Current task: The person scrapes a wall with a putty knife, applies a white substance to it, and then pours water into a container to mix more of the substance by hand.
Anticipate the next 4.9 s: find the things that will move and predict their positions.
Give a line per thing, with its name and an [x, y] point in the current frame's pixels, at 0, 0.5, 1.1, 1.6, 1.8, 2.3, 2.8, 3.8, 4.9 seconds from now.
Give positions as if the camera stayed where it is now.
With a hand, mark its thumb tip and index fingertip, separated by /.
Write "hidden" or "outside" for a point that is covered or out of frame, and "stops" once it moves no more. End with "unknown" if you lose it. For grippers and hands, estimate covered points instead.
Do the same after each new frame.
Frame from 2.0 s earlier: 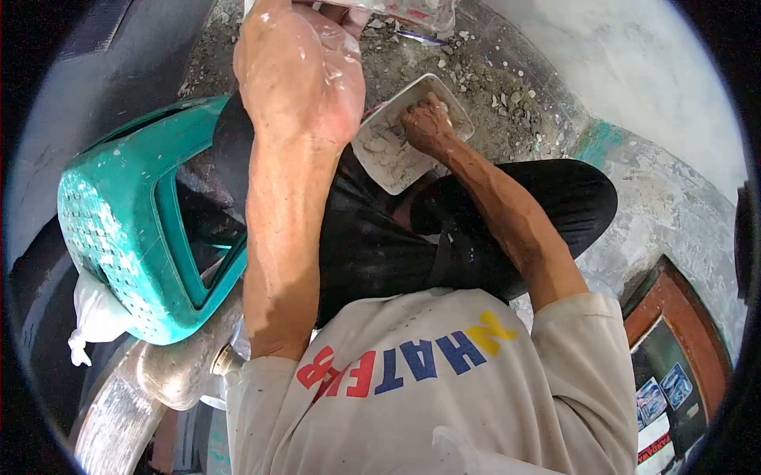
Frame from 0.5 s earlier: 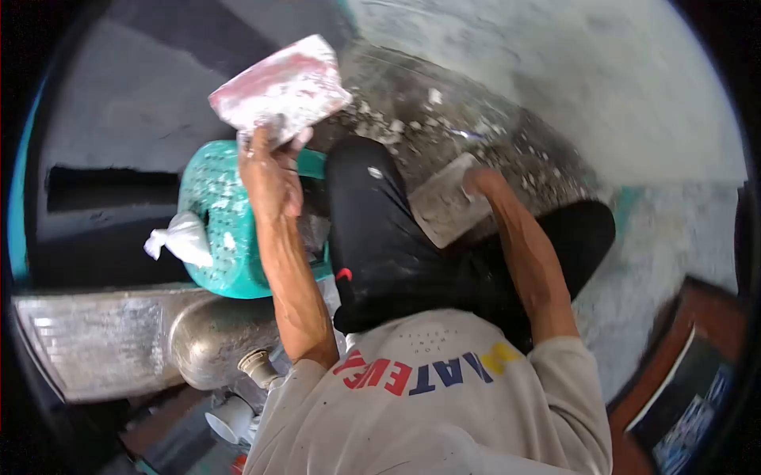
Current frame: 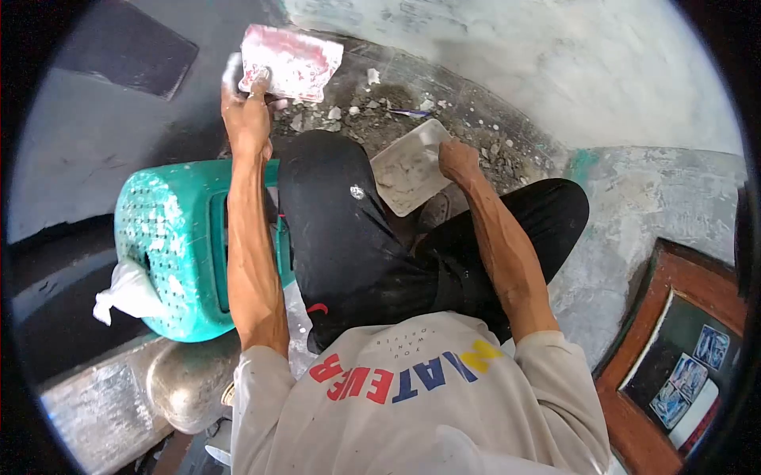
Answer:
red plaster-covered scraper plate: [291, 63] [396, 106] [399, 125] [398, 124] [399, 125] [396, 127] [395, 128] [403, 22] [396, 28]
small putty knife: hidden [418, 161] [413, 152] [395, 160] [406, 153] [404, 171] [396, 161] [411, 174] hidden
left hand: [269, 75]/[250, 60] [390, 136]/[383, 114] [389, 144]/[391, 134] [386, 142]/[389, 133] [389, 147]/[390, 138] [387, 146]/[388, 138] [388, 146]/[389, 136] outside [374, 24]/[373, 14]
right hand: [445, 153]/[447, 155] [433, 167]/[434, 167] [427, 161]/[428, 161] [407, 168]/[407, 168] [417, 166]/[416, 167] [416, 178]/[419, 178] [409, 173]/[411, 172] [423, 172]/[429, 168] [397, 171]/[394, 162]

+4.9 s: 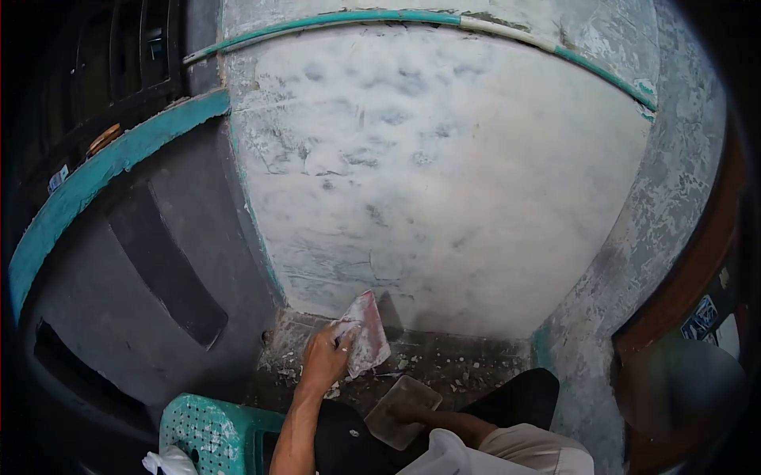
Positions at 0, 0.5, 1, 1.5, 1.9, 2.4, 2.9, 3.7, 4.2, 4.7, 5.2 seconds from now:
red plaster-covered scraper plate: [363, 334] [352, 319] [357, 340] [352, 335] [350, 327] [369, 324] [400, 348] [393, 342] [399, 267] [463, 137] outside
translucent gray scraper blade: hidden hidden hidden hidden hidden [425, 318] [429, 341] [460, 357] [430, 293] [560, 169] outside
left hand: [351, 334]/[349, 326] [328, 328]/[315, 306] [340, 328]/[329, 308] [336, 328]/[325, 307] [336, 326]/[325, 307] [341, 322]/[334, 311] [382, 354]/[377, 340] [362, 357]/[359, 349] [384, 290]/[369, 281] [453, 146]/[423, 148] outside
right hand: [391, 419]/[388, 413] [405, 408]/[404, 400] [399, 424]/[394, 424] [395, 433]/[389, 433] [402, 417]/[399, 415] [422, 327]/[408, 319] [427, 352]/[422, 332] [443, 361]/[450, 343] [429, 320]/[423, 289] [540, 187]/[537, 147] outside

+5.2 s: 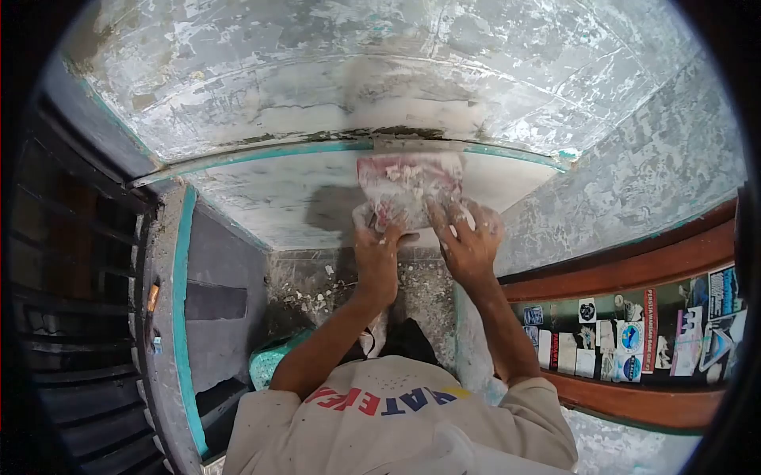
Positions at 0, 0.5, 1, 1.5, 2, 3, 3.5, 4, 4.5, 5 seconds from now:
red plaster-covered scraper plate: [409, 188] [401, 174] [355, 251] [330, 267] [319, 281] [346, 340] [349, 345] [319, 368] [306, 363] [331, 355]
translucent gray scraper blade: [458, 214] [463, 217] [379, 248] [380, 257] [372, 281] [385, 266] [376, 293] [366, 325] [348, 296] [348, 342]
left hand: [399, 220]/[385, 204] [388, 201]/[379, 188] [351, 272]/[350, 265] [320, 288]/[318, 279] [320, 300]/[314, 292] [351, 352]/[346, 347] [359, 356]/[357, 351] [344, 372]/[339, 369] [335, 377]/[335, 371] [342, 370]/[344, 362]
right hand: [448, 229]/[433, 202] [447, 223]/[449, 188] [381, 254]/[375, 237] [384, 261]/[385, 249] [361, 286]/[361, 271] [364, 263]/[359, 258] [373, 306]/[367, 305] [349, 344]/[343, 346] [348, 303]/[338, 295] [356, 342]/[335, 338]

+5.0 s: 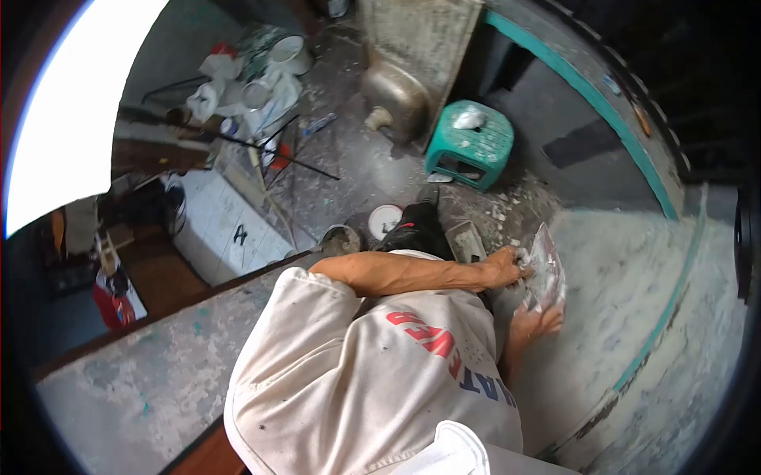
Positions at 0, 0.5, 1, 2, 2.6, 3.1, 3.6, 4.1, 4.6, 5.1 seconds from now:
red plaster-covered scraper plate: [545, 268] [612, 390] [567, 351] [493, 292] [451, 283] [439, 252] [405, 212] [445, 249] [466, 266] [451, 272]
clear plastic water bottle: [317, 125] [317, 125] [317, 125] [317, 125] [317, 125] [326, 125] [365, 161] [440, 191] [469, 219] [459, 217]
blue bottle cap: hidden hidden hidden hidden hidden [322, 150] [358, 198] [436, 230] [455, 247] [451, 250]
left hand: [532, 270]/[527, 270] [535, 262]/[535, 261] [439, 172]/[438, 171] [323, 183]/[319, 185] [321, 123]/[316, 112] [325, 121]/[327, 122] [369, 153]/[367, 155] [452, 200]/[451, 196] [482, 229]/[475, 228] [475, 229]/[465, 225]
right hand: [535, 295]/[556, 286] [597, 391]/[609, 398] [584, 348]/[599, 331] [493, 394]/[498, 381] [460, 279]/[454, 284] [443, 240]/[460, 247] [415, 204]/[418, 200] [460, 231]/[448, 229] [477, 257]/[467, 253] [465, 258]/[472, 255]

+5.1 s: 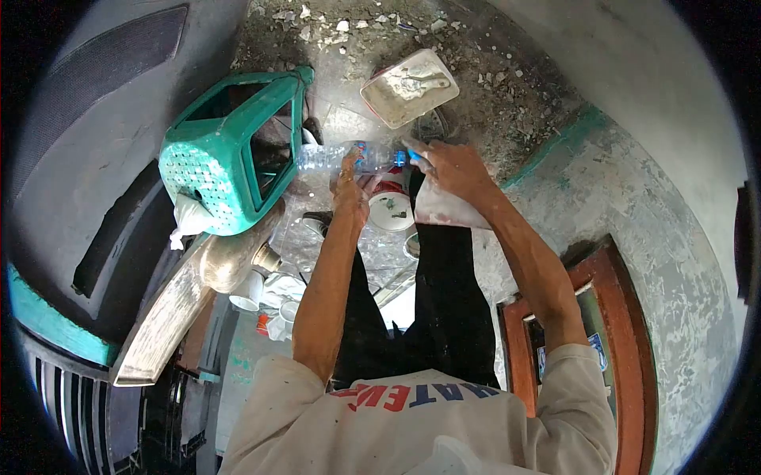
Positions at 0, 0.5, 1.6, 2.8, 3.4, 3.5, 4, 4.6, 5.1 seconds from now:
red plaster-covered scraper plate: [449, 204] [466, 204] [482, 193] [364, 47] [369, 40] [368, 37] [367, 36] [369, 42] [368, 42]
small putty knife: [423, 84] [423, 84] [423, 84] [417, 84] [409, 80] [410, 81] [415, 81] [410, 77] [418, 80]
clear plastic water bottle: [347, 159] [346, 118] [460, 125] [534, 76] stops
blue bottle cap: [413, 157] [460, 144] [490, 136] [560, 103] stops
left hand: [355, 151]/[357, 154] [379, 115]/[330, 116] [462, 108]/[460, 115] [367, 66]/[366, 66] [371, 63]/[366, 58] stops
right hand: [418, 168]/[413, 145] [460, 155]/[464, 131] [486, 146]/[497, 134] [425, 88]/[423, 80] [417, 82]/[420, 83] [418, 80]/[421, 81] [422, 83]/[423, 82] stops

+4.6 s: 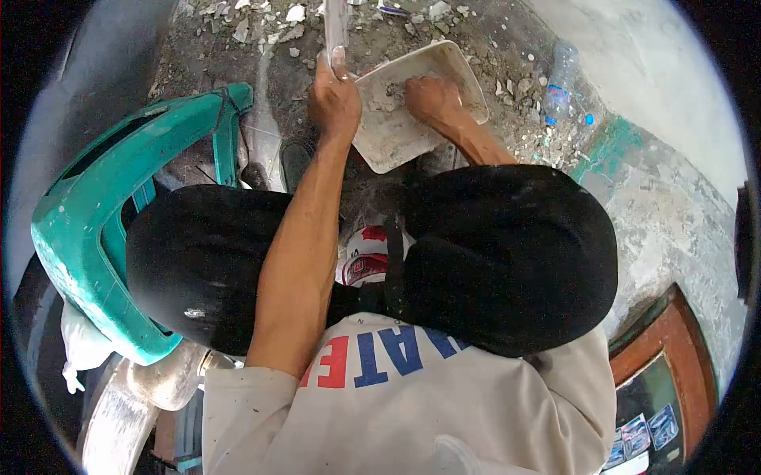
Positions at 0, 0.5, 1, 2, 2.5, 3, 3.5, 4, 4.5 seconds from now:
small putty knife: [398, 90] [412, 93] [424, 100] [398, 112] [416, 95] [409, 93] [405, 104] [410, 90] [400, 108]
right hand: [415, 95]/[417, 95] [421, 101]/[423, 99] [433, 104]/[436, 105] [406, 122]/[418, 110] [422, 106]/[428, 96] [406, 97]/[420, 93] [409, 113]/[414, 102] [416, 96]/[421, 89] [415, 111]/[417, 109]

